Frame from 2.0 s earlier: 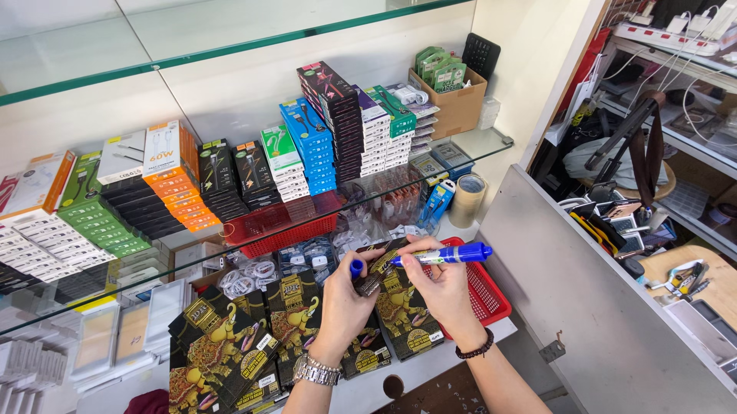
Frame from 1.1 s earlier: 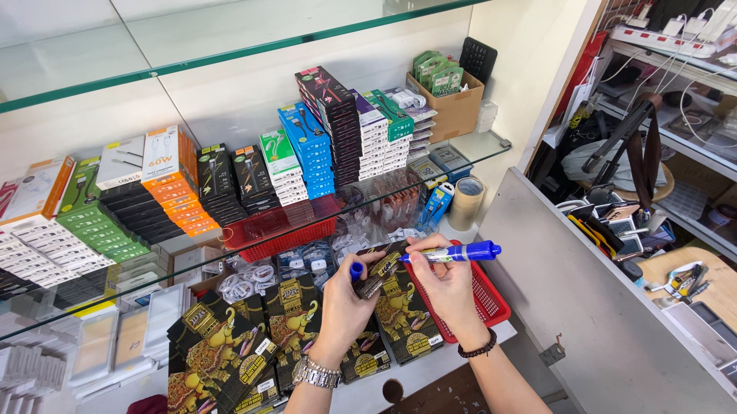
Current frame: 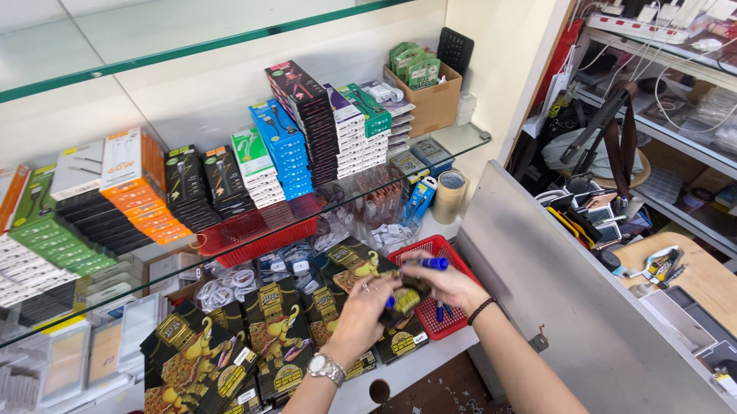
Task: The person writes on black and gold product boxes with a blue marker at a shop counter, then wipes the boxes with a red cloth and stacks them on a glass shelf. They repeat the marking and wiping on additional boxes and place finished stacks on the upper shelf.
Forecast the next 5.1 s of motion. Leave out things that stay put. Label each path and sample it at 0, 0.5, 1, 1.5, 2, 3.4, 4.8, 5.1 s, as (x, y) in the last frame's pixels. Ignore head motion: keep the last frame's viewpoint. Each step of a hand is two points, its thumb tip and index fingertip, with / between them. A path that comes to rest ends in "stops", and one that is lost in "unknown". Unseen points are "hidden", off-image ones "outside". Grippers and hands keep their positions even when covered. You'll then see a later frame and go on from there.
blue marker: (426, 263) (413, 273) (411, 229) (412, 229) (429, 236) (415, 264) stops
blue marker cap: (389, 302) (363, 283) (383, 261) (387, 263) hidden hidden hidden hidden
black and gold elephant boxes: (397, 294) (382, 288) (377, 278) stops
black and gold elephant boxes: (198, 358) (198, 358) (198, 358) (198, 358) (198, 358) (223, 310) (48, 335) outside
left hand: (385, 318)/(394, 286) (371, 288)/(366, 288) (388, 266)/(381, 263) (394, 268)/(390, 267) (398, 274)/(379, 241) (193, 305)/(215, 299) (7, 357)/(35, 328) outside
right hand: (408, 267)/(404, 255) (401, 279)/(399, 267) (392, 243)/(395, 244) (396, 244)/(398, 249) (414, 245)/(427, 250) (246, 294)/(252, 294) (53, 292)/(61, 292) outside

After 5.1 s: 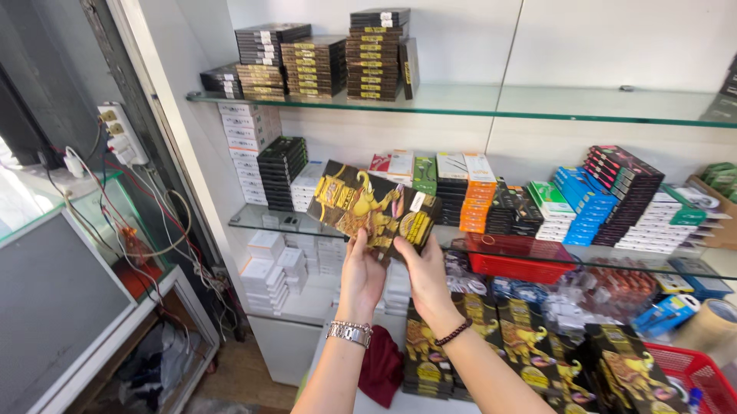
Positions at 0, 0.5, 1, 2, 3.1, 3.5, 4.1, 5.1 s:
black and gold elephant boxes: (372, 209) (378, 108) (387, 70) (344, 70) (345, 85) stops
black and gold elephant boxes: (426, 343) (426, 343) (426, 343) (426, 343) (426, 343) (426, 343) (426, 343) (418, 322)
left hand: (360, 231)/(365, 223) (366, 134)/(342, 116) (373, 99)/(368, 83) (341, 80)/(345, 75) (351, 104)/(342, 105) (393, 201)/(390, 201) (422, 283)/(416, 277) (413, 320)/(415, 317)
right hand: (395, 241)/(404, 221) (398, 142)/(412, 130) (405, 91)/(420, 77) (343, 102)/(364, 65) (376, 144)/(381, 125) (412, 200)/(414, 189) (447, 287)/(450, 278) (466, 335)/(470, 331)

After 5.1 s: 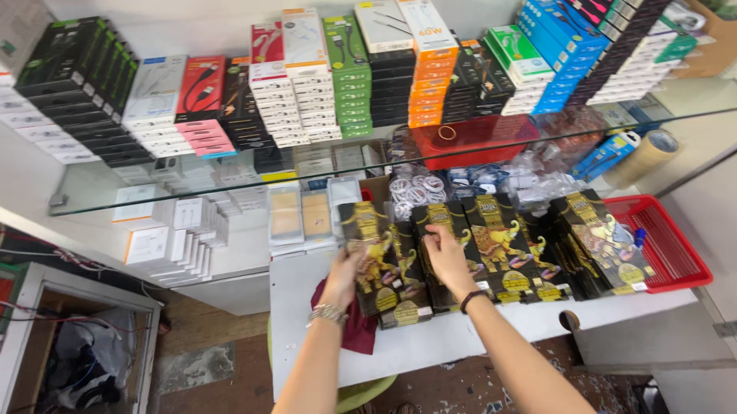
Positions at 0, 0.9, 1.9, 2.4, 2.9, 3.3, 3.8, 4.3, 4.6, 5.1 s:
black and gold elephant boxes: (375, 258) (292, 245) (354, 234) (373, 216) (368, 222) (357, 232) (344, 260) (335, 228) (276, 233) (314, 221)
dark red cloth: (348, 319) (324, 240) (367, 188) (409, 181) (414, 183) (408, 179) (331, 215) (371, 195) (354, 252) (337, 318)
left hand: (365, 244)/(366, 235) (278, 223)/(303, 217) (359, 250)/(351, 222) (374, 245)/(362, 222) (355, 221)/(352, 208) (336, 225)/(341, 216) (288, 222)/(311, 207) (316, 213)/(315, 214) (260, 224)/(268, 219) (298, 201)/(316, 200)
right hand: (426, 237)/(428, 229) (320, 254)/(327, 207) (355, 177)/(355, 168) (415, 150)/(403, 156) (424, 158)/(407, 162) (396, 162)/(398, 150) (325, 226)/(344, 194) (377, 205)/(357, 207) (388, 224)/(363, 222) (344, 291)/(349, 264)

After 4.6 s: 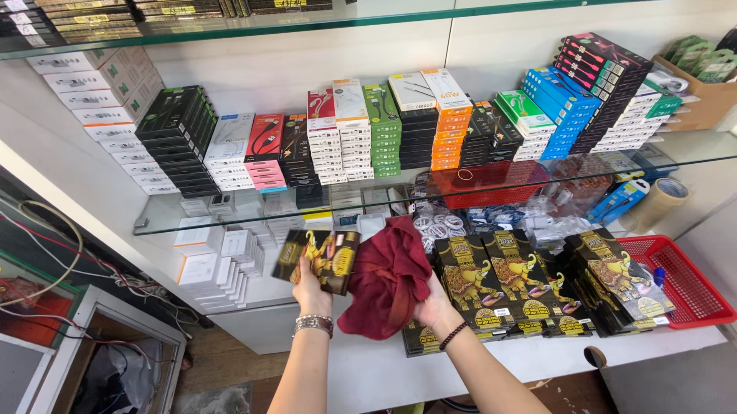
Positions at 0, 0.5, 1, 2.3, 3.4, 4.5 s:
black and gold elephant boxes: (317, 260) (351, 249) (423, 192) outside hidden hidden
black and gold elephant boxes: (419, 334) (419, 334) (419, 334) (419, 334) (419, 334) (413, 289)
dark red cloth: (386, 278) (368, 342) (394, 315) (394, 315) (374, 330) (438, 260)
left hand: (302, 252)/(309, 249) (337, 232)/(352, 232) (393, 178)/(394, 172) (378, 24)/outside (358, 266)/(357, 269) (398, 275)/(396, 275)
right hand: (416, 256)/(393, 254) (374, 318)/(378, 294) (465, 228)/(451, 195) (418, 8)/outside (381, 370)/(349, 337) (433, 283)/(435, 246)

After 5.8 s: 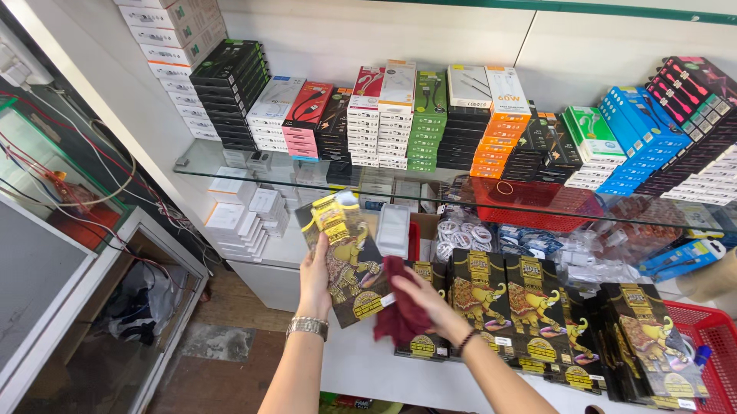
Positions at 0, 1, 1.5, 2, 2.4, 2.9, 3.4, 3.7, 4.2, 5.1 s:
black and gold elephant boxes: (344, 258) (367, 281) (371, 315) stops
black and gold elephant boxes: (424, 310) (424, 310) (424, 310) (428, 309) (428, 310) (417, 293) (407, 291) (389, 261) (394, 252) (440, 277)
dark red cloth: (401, 304) (392, 247) (472, 262) (465, 254) (470, 256) (466, 267) (416, 235) (405, 231) (410, 216) (397, 225)
left hand: (325, 234)/(337, 234) (329, 249)/(350, 249) (359, 275)/(358, 278) (427, 310)/(393, 290) (420, 308)/(395, 309) (407, 280)/(408, 284) (395, 261)/(402, 270) (393, 273)/(380, 260) (391, 261)/(378, 250) (370, 218)/(394, 210)
right hand: (398, 280)/(398, 272) (396, 256)/(405, 236) (489, 252)/(484, 246) (478, 243)/(472, 237) (489, 243)/(480, 236) (477, 258)/(470, 245) (415, 248)/(428, 223) (415, 219)/(412, 213) (416, 210)/(415, 203) (399, 246)/(411, 215)

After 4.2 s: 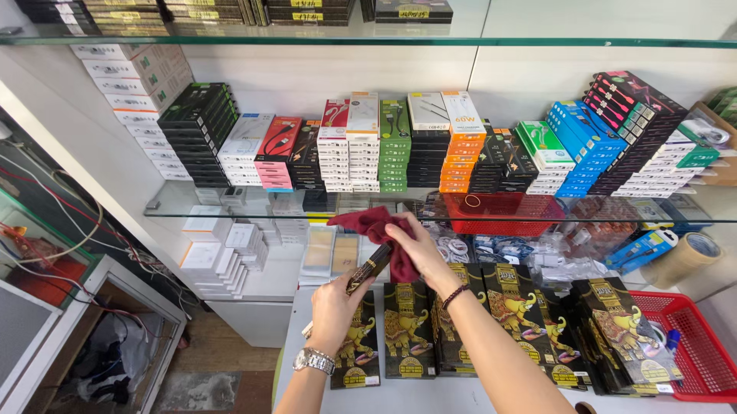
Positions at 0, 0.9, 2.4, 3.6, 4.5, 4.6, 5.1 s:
black and gold elephant boxes: (366, 271) (401, 288) (367, 314) (371, 322) stops
black and gold elephant boxes: (409, 328) (409, 328) (409, 328) (394, 322) (368, 276) (372, 290) (342, 267)
dark red cloth: (383, 236) (370, 246) (468, 279) (381, 255) (386, 232) (412, 227) (395, 255)
left hand: (370, 281)/(357, 272) (346, 242)/(368, 231) (365, 317)/(342, 298) (363, 275)/(370, 275) (371, 279)/(362, 280) (367, 272)/(367, 272) (316, 259)/(330, 260)
right hand: (389, 229)/(388, 223) (376, 266)/(385, 235) (483, 271)/(473, 259) (385, 262)/(391, 237) (396, 228)/(400, 222) (414, 216)/(417, 214) (397, 265)/(404, 243)

